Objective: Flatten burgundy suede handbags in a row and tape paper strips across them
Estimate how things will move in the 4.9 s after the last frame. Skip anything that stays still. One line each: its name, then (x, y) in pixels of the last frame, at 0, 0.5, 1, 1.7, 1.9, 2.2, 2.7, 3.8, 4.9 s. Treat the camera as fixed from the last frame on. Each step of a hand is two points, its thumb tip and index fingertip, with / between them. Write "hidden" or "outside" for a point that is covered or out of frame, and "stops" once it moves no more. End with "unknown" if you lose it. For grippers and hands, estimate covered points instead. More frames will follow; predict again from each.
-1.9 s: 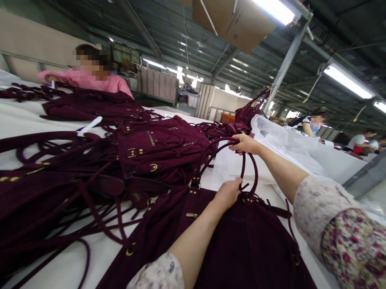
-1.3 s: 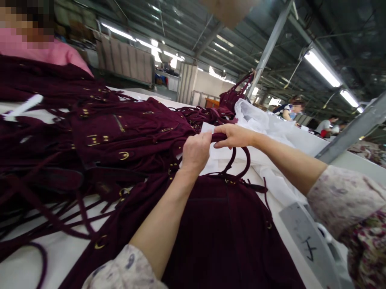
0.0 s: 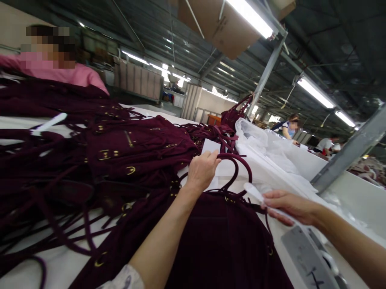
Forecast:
long white paper strip: (210, 150) (210, 150) (210, 150) (210, 150) (210, 150) (210, 150) (210, 150) (210, 150) (207, 173)
small white tie strip: (258, 195) (227, 160) (228, 163) (231, 158) (231, 159) (230, 157) (231, 157) (206, 159) (206, 159)
left hand: (219, 161)/(218, 153) (222, 162)/(224, 163) (225, 168)/(228, 167) (225, 159)/(229, 162) (225, 159)/(228, 161) (223, 161)/(228, 159) (223, 160)/(227, 160) (205, 182)/(207, 183) (218, 198)/(221, 197)

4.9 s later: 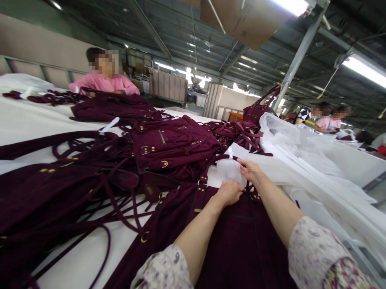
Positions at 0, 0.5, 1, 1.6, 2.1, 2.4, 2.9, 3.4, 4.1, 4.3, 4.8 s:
burgundy suede handbag: (232, 237) (241, 264) outside outside outside outside outside outside outside outside (245, 288)
long white paper strip: (231, 167) (250, 177) (269, 193) stops
left hand: (243, 193)/(245, 192) (242, 204)/(248, 198) outside unknown
right hand: (234, 159)/(239, 156) (252, 167)/(251, 159) (270, 204)/(262, 198) outside outside outside outside outside outside outside outside

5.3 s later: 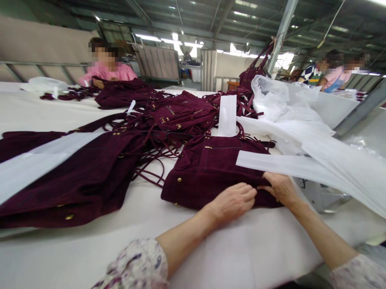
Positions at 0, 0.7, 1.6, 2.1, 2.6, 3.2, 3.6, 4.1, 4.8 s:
burgundy suede handbag: (223, 173) (220, 170) (228, 175) (231, 181) (232, 183) (230, 179) (230, 178) (231, 179) (229, 175)
left hand: (250, 206)/(256, 200) (254, 212)/(266, 198) (216, 217)/(229, 205) (208, 213)/(215, 198) (179, 197)/(172, 194) (209, 210)/(214, 209) (205, 200)/(208, 195) (214, 214)/(212, 199) (224, 197)/(227, 188)
right hand: (259, 185)/(267, 184) (258, 184)/(252, 169) (241, 187)/(238, 186) (236, 188)/(236, 186) (242, 188)/(244, 188) (236, 190)/(237, 186) (238, 190)/(225, 182) (233, 195)/(235, 177) (233, 191)/(233, 185)

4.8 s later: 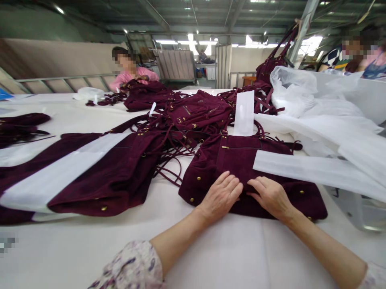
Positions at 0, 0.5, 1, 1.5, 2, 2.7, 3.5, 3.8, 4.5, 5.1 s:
burgundy suede handbag: (246, 175) (246, 175) (245, 178) (245, 182) (246, 183) (240, 178) (238, 180) (237, 177) (241, 181) (240, 187)
left hand: (240, 198)/(243, 190) (237, 190)/(239, 190) (233, 211)/(234, 210) (233, 219)/(229, 221) (232, 215)/(239, 211) (275, 214)/(272, 203) (269, 214)/(286, 204) (284, 226)/(293, 216) (282, 227)/(290, 214) (269, 221)/(276, 203)
right hand: (249, 192)/(250, 187) (257, 208)/(255, 186) (265, 211)/(258, 210) (266, 225)/(254, 221) (275, 225)/(268, 210) (272, 224)/(267, 221) (336, 233)/(309, 215) (342, 254)/(315, 221) (284, 203)/(289, 180) (280, 208)/(278, 184)

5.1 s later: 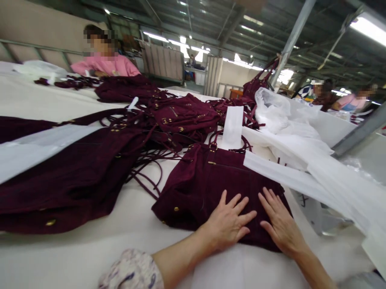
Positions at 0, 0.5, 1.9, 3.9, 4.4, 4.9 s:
burgundy suede handbag: (226, 194) (224, 201) (228, 197) (217, 172) (215, 170) (221, 199)
long white paper strip: (233, 128) (233, 128) (233, 128) (233, 128) (217, 126) (224, 176)
right hand: (262, 215)/(262, 191) (213, 200)/(205, 190) (202, 253)/(177, 231) unknown

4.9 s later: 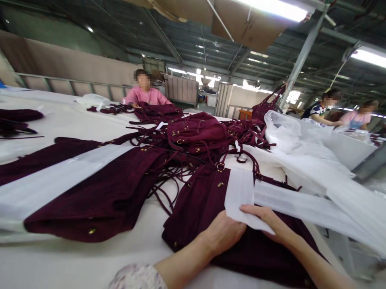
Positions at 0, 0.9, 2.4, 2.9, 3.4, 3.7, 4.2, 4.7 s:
burgundy suede handbag: (238, 221) (268, 232) stops
long white paper strip: (241, 197) (245, 213) (241, 213) (246, 214) (249, 224) (254, 229) (253, 234) (252, 228)
long white paper strip: (296, 204) (322, 193) (313, 199) stops
left hand: (242, 227)/(247, 224) (239, 274)/(245, 245) (234, 273)/(238, 249) (243, 265)/(242, 248) (245, 267)/(246, 255) (247, 268)/(250, 261) (250, 273)/(251, 268) outside/(242, 280)
right hand: (247, 221)/(239, 210) (297, 200)/(294, 197) unknown

